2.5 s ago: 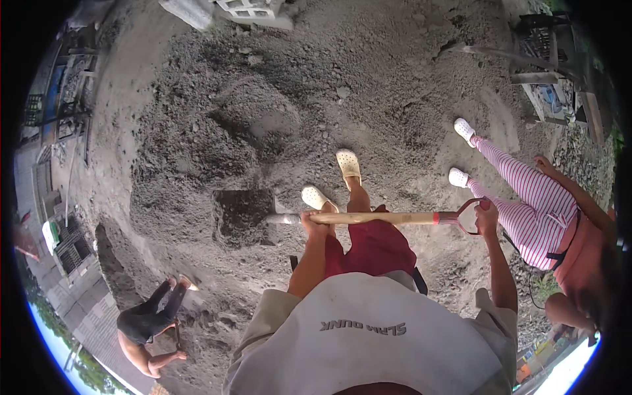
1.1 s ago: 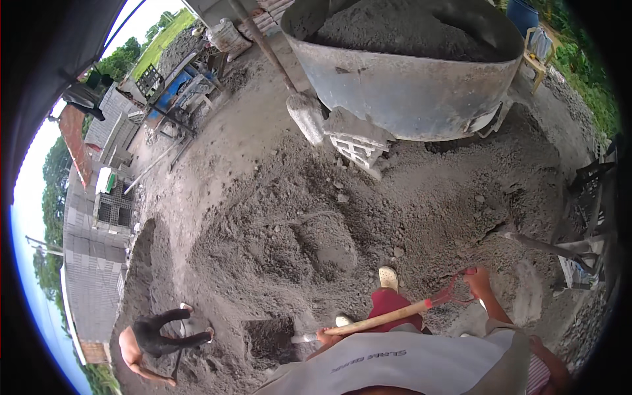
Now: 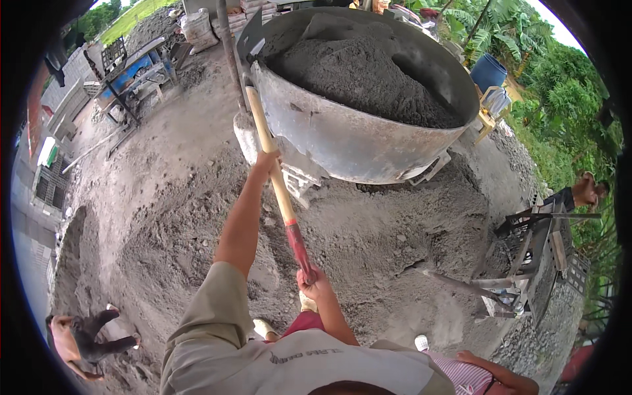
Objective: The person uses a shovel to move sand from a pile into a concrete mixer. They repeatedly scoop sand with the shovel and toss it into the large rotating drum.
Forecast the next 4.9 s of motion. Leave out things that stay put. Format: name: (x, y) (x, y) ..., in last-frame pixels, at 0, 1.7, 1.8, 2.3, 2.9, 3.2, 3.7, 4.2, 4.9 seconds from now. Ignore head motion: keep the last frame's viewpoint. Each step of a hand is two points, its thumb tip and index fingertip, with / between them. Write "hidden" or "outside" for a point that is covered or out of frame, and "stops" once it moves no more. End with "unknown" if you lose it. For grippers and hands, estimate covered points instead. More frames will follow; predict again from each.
wooden shovel with red D-handle: (276, 178) outside outside outside (133, 362) (155, 360) (167, 358) (204, 374) (203, 374)
left hand: (280, 153)/(278, 156) (176, 359)/(181, 359) (172, 362)/(178, 362) outside (142, 379)/(144, 380) (169, 381)/(168, 376) (182, 375)/(187, 372) (229, 389)/(236, 386) (218, 364)/(234, 364)
right hand: (312, 265)/(307, 267) outside outside outside (156, 383)/(152, 379) (181, 387)/(177, 382) (192, 380)/(188, 376) (241, 394)/(238, 392) (238, 383)/(243, 379)

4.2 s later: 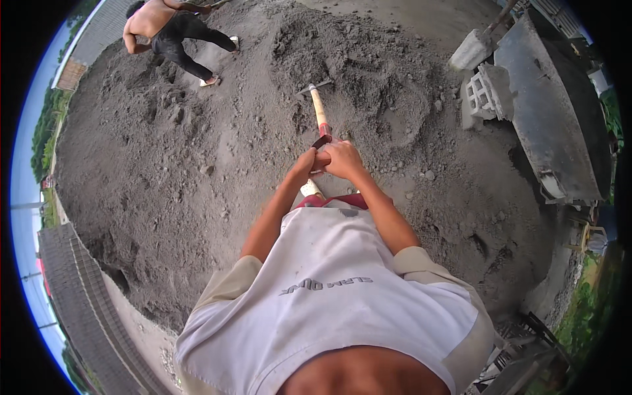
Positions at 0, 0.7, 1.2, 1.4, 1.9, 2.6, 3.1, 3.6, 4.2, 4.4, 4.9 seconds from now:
wooden shovel with red D-handle: (320, 111) (345, 97) (345, 140) (339, 155) (342, 196) (359, 169) (378, 180) (468, 106) (529, 127) (528, 132) (407, 112)
left hand: (317, 151)/(323, 156) (348, 116)/(360, 132) (338, 124)/(337, 127) (336, 138)/(334, 140) (330, 180)/(327, 182) (334, 155)/(334, 159) (361, 155)/(359, 160) (482, 93)/(475, 93) (546, 113)/(542, 99) (538, 111)/(535, 111) (408, 131)/(408, 133)
right hand: (327, 163)/(329, 157) (384, 130)/(388, 135) (396, 190)/(402, 194) (386, 224)/(389, 228) (423, 261)/(424, 265) (456, 207)/(456, 211) (439, 262)/(438, 264) (425, 205)/(424, 204) (472, 194)/(472, 184) (482, 226)/(482, 225) (459, 156)/(463, 165)

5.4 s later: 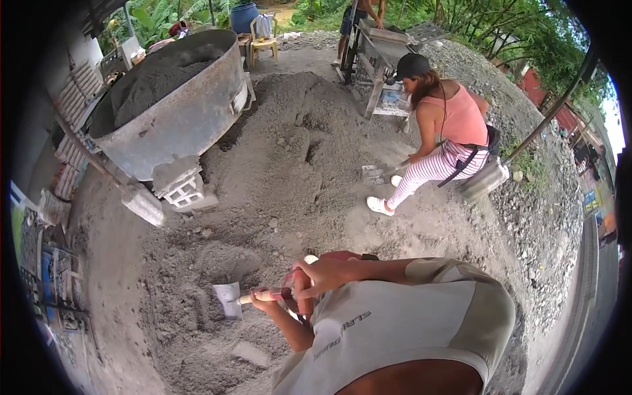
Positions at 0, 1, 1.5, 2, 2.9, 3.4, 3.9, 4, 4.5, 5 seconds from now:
wooden shovel with red D-handle: (259, 297) (347, 305) (315, 366) outside (289, 370) (332, 343) (310, 328) (307, 325) (322, 308) (349, 309)
left hand: (250, 291)/(253, 293) (309, 299)/(312, 300) (296, 367)/(291, 356) outside (309, 366)/(305, 364) (355, 337)/(353, 328) (311, 319)/(316, 303) (302, 320)/(308, 308) (297, 312)/(299, 314) (333, 324)/(336, 325)
right hand: (303, 296)/(299, 270) (403, 286)/(401, 285) (344, 351)/(343, 350) (331, 392)/outside (329, 363)/(318, 361) (381, 327)/(368, 327) (367, 294)/(354, 275) (367, 293)/(363, 271) (389, 258)/(388, 254) (386, 213)/(385, 209)

